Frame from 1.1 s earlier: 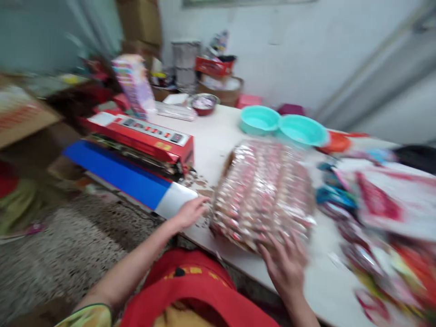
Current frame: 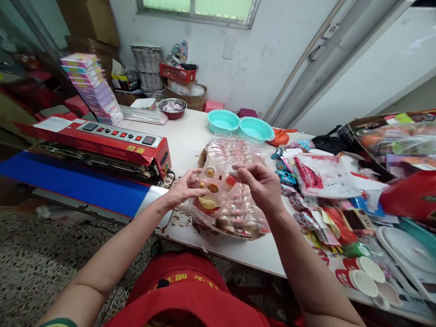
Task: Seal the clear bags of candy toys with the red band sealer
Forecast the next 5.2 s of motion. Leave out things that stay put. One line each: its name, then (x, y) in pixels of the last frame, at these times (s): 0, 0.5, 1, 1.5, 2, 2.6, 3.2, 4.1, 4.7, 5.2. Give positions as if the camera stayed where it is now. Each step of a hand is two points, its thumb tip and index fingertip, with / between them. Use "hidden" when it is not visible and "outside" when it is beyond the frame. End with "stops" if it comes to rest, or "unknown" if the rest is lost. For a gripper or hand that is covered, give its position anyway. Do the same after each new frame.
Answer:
clear bag of candy toys: (213, 189) (126, 197) (115, 185) (121, 180) (113, 183) (77, 161) (77, 161) hidden hidden hidden
clear bag of candy toys: hidden hidden hidden hidden hidden (193, 181) (136, 202) (95, 179) stops
clear bag of candy toys: hidden hidden hidden hidden hidden hidden hidden hidden (71, 109) (120, 183)
left hand: (206, 191)/(204, 172) (156, 203)/(157, 197) (146, 179)/(147, 181) (148, 177)/(147, 179) (119, 172)/(107, 168) (192, 191)/(189, 189) (154, 174)/(152, 178) (172, 188)/(175, 181) (168, 158)/(171, 157) (152, 177)/(151, 178)
right hand: (238, 170)/(239, 177) (170, 181)/(180, 184) (154, 181)/(159, 184) (157, 175)/(165, 175) (176, 197)/(181, 189) (212, 197)/(216, 198) (160, 178)/(167, 179) (209, 204)/(212, 198) (184, 159)/(187, 159) (159, 176)/(167, 175)

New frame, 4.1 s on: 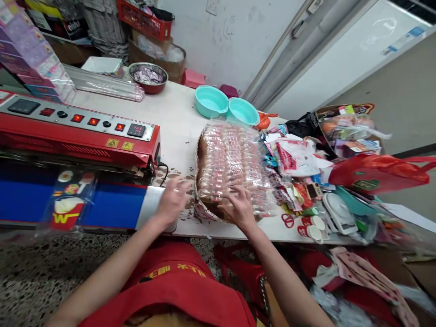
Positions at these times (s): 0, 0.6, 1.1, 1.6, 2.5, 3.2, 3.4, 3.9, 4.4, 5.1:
clear bag of candy toys: hidden hidden (130, 216) (68, 214) outside outside hidden hidden hidden hidden
clear bag of candy toys: hidden hidden hidden hidden hidden (95, 221) (104, 217) (120, 218) (110, 212) hidden
left hand: (179, 192)/(182, 184) (194, 171)/(190, 165) (149, 181)/(146, 181) unknown
right hand: (220, 204)/(223, 197) (215, 171)/(216, 170) (161, 179)/(168, 176) (181, 193)/(185, 181) (188, 168)/(191, 166) (157, 188)/(163, 187) (160, 187)/(165, 187) (162, 187)/(167, 186) (158, 185)/(164, 185) (162, 182)/(168, 174)

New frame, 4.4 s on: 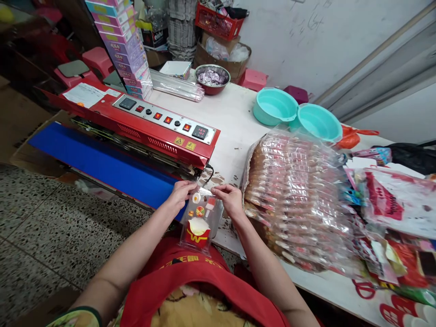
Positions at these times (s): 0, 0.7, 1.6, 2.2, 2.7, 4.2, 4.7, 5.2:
clear bag of candy toys: (200, 221) hidden (120, 178) (120, 178) hidden hidden hidden hidden
clear bag of candy toys: hidden hidden (299, 218) (198, 215) (163, 193) hidden hidden hidden
clear bag of candy toys: hidden hidden hidden hidden hidden (344, 243) hidden (231, 244)
right hand: (210, 188)/(214, 189) (215, 187)/(221, 180) (334, 204)/(335, 209) (213, 185)/(220, 184) (231, 195)/(241, 185) (280, 231)/(278, 218) (328, 201)/(322, 201) (233, 191)/(235, 192)

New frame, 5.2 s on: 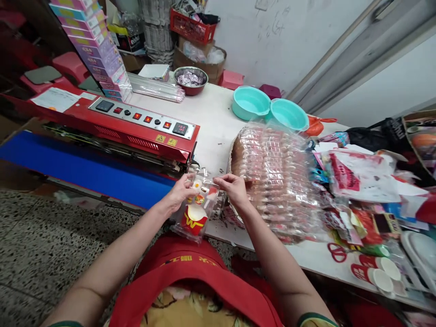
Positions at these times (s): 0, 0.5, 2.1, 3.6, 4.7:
clear bag of candy toys: (197, 208) (191, 208) (145, 183) (8, 145) hidden
clear bag of candy toys: hidden hidden hidden (207, 212) (176, 200)
left hand: (203, 191)/(196, 176) (203, 194)/(193, 177) (144, 165)/(134, 160) (207, 169)/(201, 172) (177, 172)/(174, 172)
right hand: (214, 179)/(217, 181) (208, 184)/(210, 187) (219, 175)/(226, 168) (219, 175)/(221, 175) (188, 169)/(194, 169)

